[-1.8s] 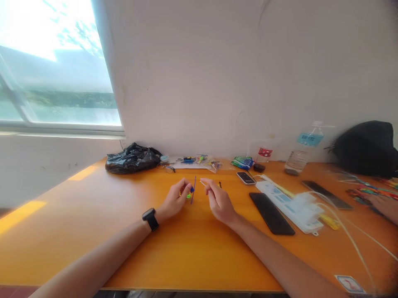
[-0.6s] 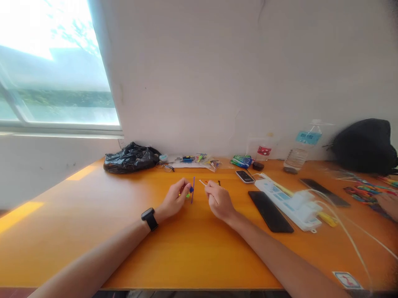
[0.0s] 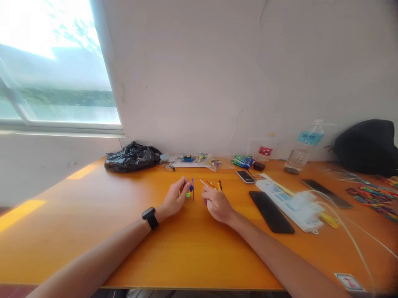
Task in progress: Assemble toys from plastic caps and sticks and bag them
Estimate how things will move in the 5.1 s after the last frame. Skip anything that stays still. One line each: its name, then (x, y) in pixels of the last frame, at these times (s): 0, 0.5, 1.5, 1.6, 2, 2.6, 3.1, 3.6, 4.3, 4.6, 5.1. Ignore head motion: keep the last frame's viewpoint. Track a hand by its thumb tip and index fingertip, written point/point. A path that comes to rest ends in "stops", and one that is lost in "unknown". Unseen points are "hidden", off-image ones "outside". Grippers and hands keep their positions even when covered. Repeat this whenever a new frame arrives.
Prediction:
blue cap-and-stick toy: (192, 189) (190, 188) (191, 189) (190, 189) (189, 189) (190, 189) (189, 191) (189, 191) (194, 191) (196, 192) (202, 194)
right hand: (207, 197)/(199, 202) (209, 193)/(203, 196) (204, 189)/(198, 181) unknown

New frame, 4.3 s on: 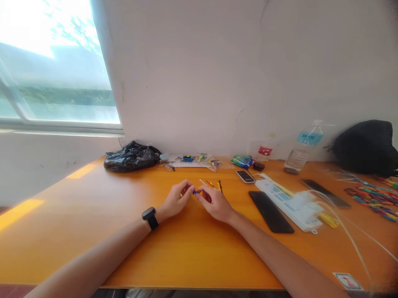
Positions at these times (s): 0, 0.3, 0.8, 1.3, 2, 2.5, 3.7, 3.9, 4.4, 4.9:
blue cap-and-stick toy: (195, 191) (197, 192) (203, 194) (203, 196) (207, 194) stops
white plastic cap: hidden hidden hidden (188, 186) (188, 186) (188, 186) (189, 187) (194, 189) (196, 193) (196, 194)
white plastic stick: (203, 182) (203, 182) (203, 182) (203, 182) (206, 184) (210, 194) (204, 188) (204, 181) (195, 193) (193, 193)
left hand: (195, 187)/(193, 194) (196, 188)/(196, 193) (191, 186)/(195, 185) (186, 193)/(185, 194) (190, 189)/(191, 190) (182, 191)/(185, 192) (193, 189)/(192, 187) (198, 192)/(196, 189) (201, 196)/(202, 196) (201, 197)/(201, 198)
right hand: (197, 195)/(197, 195) (199, 195)/(198, 191) (202, 190)/(201, 193) (204, 196)/(204, 200) (210, 189)/(205, 191) (211, 189)/(209, 193) (208, 190)/(206, 192) (208, 184)/(204, 183) (201, 193)/(195, 196) (201, 195)/(194, 197)

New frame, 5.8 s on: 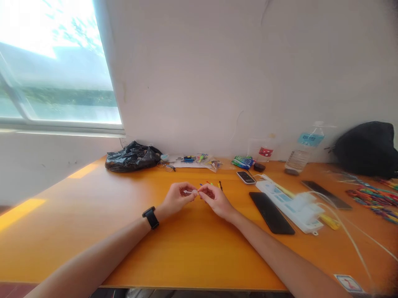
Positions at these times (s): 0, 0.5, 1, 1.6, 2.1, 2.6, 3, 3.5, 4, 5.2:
white plastic cap: (195, 192) (198, 188) (195, 186) (193, 186) (196, 189) (195, 187) (194, 187) (190, 182) (201, 197) (201, 207)
white plastic stick: (195, 192) (197, 188) (196, 185) (195, 186) (198, 189) (198, 189) (196, 187) (192, 181) (202, 199) (201, 205)
left hand: (200, 194)/(197, 194) (199, 194)/(200, 188) (197, 187)/(197, 186) (197, 187)/(195, 186) (199, 190)/(199, 189) (198, 187)/(197, 187) (195, 185)/(194, 184) (190, 182)/(191, 182) (202, 197)/(200, 200) (202, 205)/(199, 208)
right hand: (199, 192)/(198, 194) (204, 186)/(203, 189) (209, 180)/(207, 199) (224, 170)/(223, 192) (200, 190)/(196, 187) (210, 182)/(212, 204) (211, 180)/(213, 204) (209, 181)/(203, 186) (199, 195)/(201, 196) (198, 206)/(204, 206)

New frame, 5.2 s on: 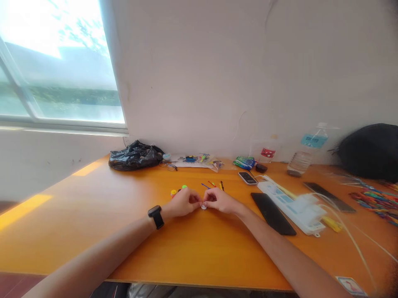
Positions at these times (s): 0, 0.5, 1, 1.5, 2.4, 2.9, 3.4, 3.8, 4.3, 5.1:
white plastic cap: (203, 206) (204, 206) (204, 205) (203, 205) (203, 205) (200, 201) (202, 194) (203, 189) stops
white plastic stick: (203, 204) (200, 205) (205, 205) (206, 207) (206, 207) (202, 203) (198, 193) (202, 187) stops
green plastic cap: (185, 187) (185, 187) (185, 187) (185, 187) (185, 187) (185, 187) (185, 187) (185, 187) (204, 207) (204, 208)
left hand: (204, 204)/(201, 207) (205, 207)/(202, 208) (206, 207)/(204, 199) (196, 186)/(197, 186) (206, 208)/(213, 203) (203, 205)/(205, 197) (182, 184)/(186, 181) (185, 188)/(188, 187) (206, 210)/(207, 206) (207, 214)/(207, 210)
right hand: (200, 205)/(206, 205) (207, 199)/(208, 201) (213, 191)/(212, 197) (221, 182)/(218, 193) (215, 200)/(209, 192) (208, 205)/(201, 201) (205, 211)/(197, 197) (212, 195)/(206, 184) (218, 194)/(213, 187) (222, 192)/(220, 195)

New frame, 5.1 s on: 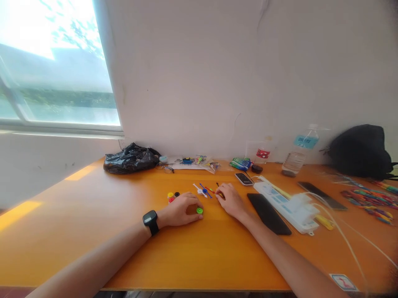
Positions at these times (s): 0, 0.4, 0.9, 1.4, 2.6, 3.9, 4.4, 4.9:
green plastic stick: hidden hidden hidden (217, 188) (213, 194) (201, 201) (195, 203) (193, 205)
red plastic stick: (211, 190) (224, 192) stops
left hand: (203, 216)/(203, 212) (202, 216)/(203, 213) (201, 214)/(203, 211) (201, 213)/(202, 211) (201, 213)/(203, 211) (199, 201)/(203, 198) (194, 204)/(200, 206) (199, 208)/(198, 209)
right hand: (218, 194)/(216, 196) (218, 191)/(217, 193) (220, 189)/(220, 190) (220, 190)/(218, 189) (218, 194)/(215, 196) (201, 203)/(200, 207) (204, 203)/(202, 206) (205, 206)/(203, 209)

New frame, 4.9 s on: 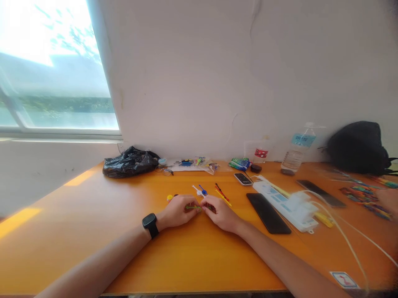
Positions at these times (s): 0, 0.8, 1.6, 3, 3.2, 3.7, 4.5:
yellow plastic stick: (225, 199) (225, 199) (225, 199) hidden hidden hidden (200, 210)
left hand: (198, 209)/(198, 210) (200, 209)/(196, 213) (199, 209)/(196, 213) (176, 184)/(180, 186) (176, 181)/(180, 187) (173, 179)/(172, 191) (177, 189)/(171, 197)
right hand: (204, 207)/(202, 211) (203, 208)/(201, 211) (203, 209)/(202, 213) (220, 192)/(216, 190) (220, 195)/(221, 196) (223, 194)/(223, 197) (203, 215)/(207, 215)

